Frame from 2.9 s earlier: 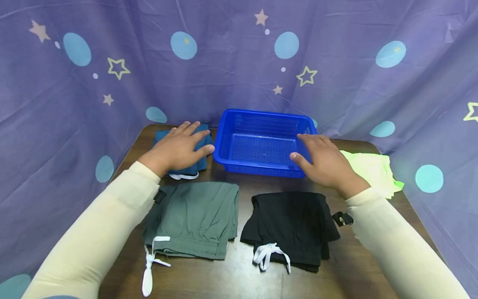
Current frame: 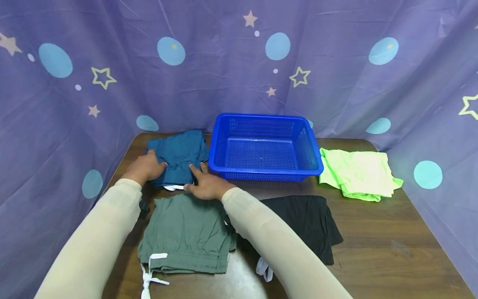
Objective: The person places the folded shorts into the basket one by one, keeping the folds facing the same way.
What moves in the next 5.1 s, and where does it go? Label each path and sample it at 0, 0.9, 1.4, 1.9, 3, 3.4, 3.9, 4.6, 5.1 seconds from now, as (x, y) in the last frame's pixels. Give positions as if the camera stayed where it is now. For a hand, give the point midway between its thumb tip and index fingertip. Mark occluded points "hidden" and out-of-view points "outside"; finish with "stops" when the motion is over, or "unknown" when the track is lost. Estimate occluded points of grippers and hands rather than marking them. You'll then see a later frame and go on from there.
teal blue folded shorts: (178, 158) (175, 165) (175, 167) (176, 167) (177, 162) (172, 156) (171, 140) (185, 124) (205, 116)
left hand: (152, 157) (147, 160) (148, 167) (150, 163) (151, 155) (144, 150) (143, 133) (159, 117) (179, 109)
right hand: (182, 174) (179, 175) (178, 184) (180, 179) (183, 174) (176, 167) (181, 150) (197, 131) (218, 124)

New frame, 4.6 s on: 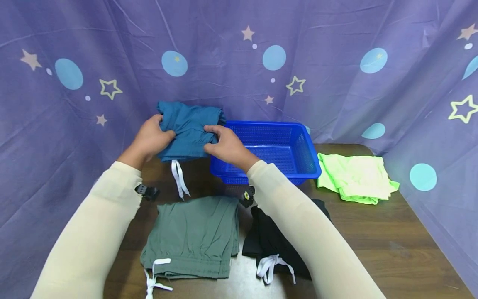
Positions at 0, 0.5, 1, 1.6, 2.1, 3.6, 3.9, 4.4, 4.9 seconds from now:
teal blue folded shorts: (188, 130) (207, 123) (228, 119) (252, 123) (259, 134) (260, 152) stops
left hand: (163, 124) (182, 116) (203, 113) (227, 118) (236, 129) (238, 158) (237, 159) (238, 157) (253, 142)
right hand: (199, 137) (219, 130) (239, 125) (261, 128) (267, 139) (267, 163) (266, 165) (267, 161) (286, 149)

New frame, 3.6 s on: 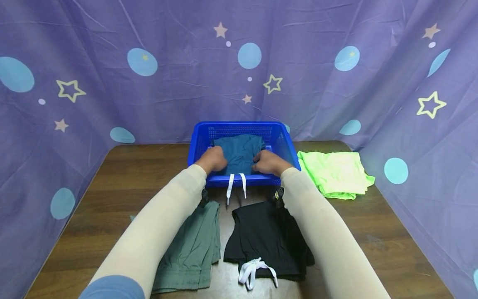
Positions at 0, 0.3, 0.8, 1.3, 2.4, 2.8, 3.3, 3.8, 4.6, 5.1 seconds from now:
left hand: (217, 160) (216, 161) (217, 159) (231, 144) (312, 177) (311, 193) (305, 187) (308, 186) (310, 187) (306, 199)
right hand: (247, 164) (246, 166) (247, 162) (265, 149) (334, 150) (343, 163) unknown

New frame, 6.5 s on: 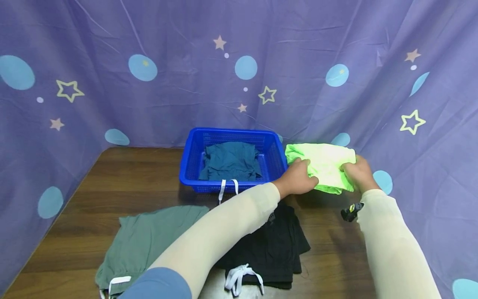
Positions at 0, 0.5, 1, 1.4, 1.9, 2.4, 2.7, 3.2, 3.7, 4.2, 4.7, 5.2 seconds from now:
neon green folded shorts: (323, 166) (300, 155) (268, 150) (254, 150) (238, 155) (232, 161) (231, 162) stops
left hand: (307, 168) (284, 154) (251, 149) (235, 148) (217, 153) (213, 167) (214, 166) (213, 168) (204, 160) (212, 192) (216, 215) (223, 232)
right hand: (338, 166) (315, 154) (283, 147) (270, 146) (256, 147) (252, 154) (249, 157) (250, 158) (254, 151) (264, 164) (277, 204) (285, 229)

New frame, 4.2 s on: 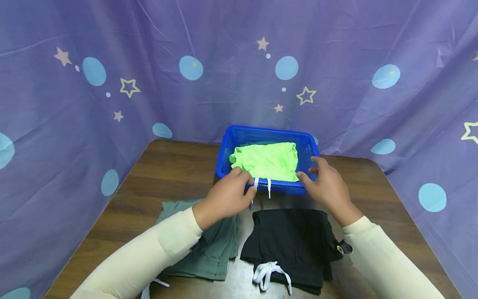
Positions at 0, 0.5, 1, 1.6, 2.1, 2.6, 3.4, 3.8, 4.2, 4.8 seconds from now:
black folded shorts: (289, 245) (289, 245) (289, 245) (289, 245) (289, 245) (288, 241) (271, 232) (269, 224) (267, 217) (267, 196)
left hand: (248, 187) (250, 209) (255, 227) (256, 232) (260, 228) (258, 217) (238, 221) (234, 206) (233, 192) (235, 180)
right hand: (301, 165) (311, 206) (318, 232) (312, 237) (312, 234) (309, 232) (290, 224) (289, 215) (289, 207) (291, 187)

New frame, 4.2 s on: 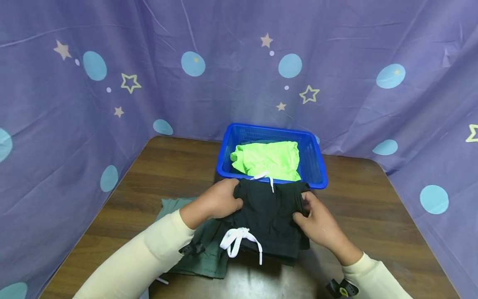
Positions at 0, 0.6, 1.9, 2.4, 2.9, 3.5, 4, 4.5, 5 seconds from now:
black folded shorts: (268, 217) (269, 196) (273, 157) (271, 154) stops
left hand: (234, 190) (236, 179) (242, 143) (241, 140) (241, 143) (237, 140) (208, 148) (181, 177) (169, 197)
right hand: (290, 207) (292, 187) (292, 149) (290, 146) (291, 149) (294, 148) (280, 156) (252, 194) (239, 220)

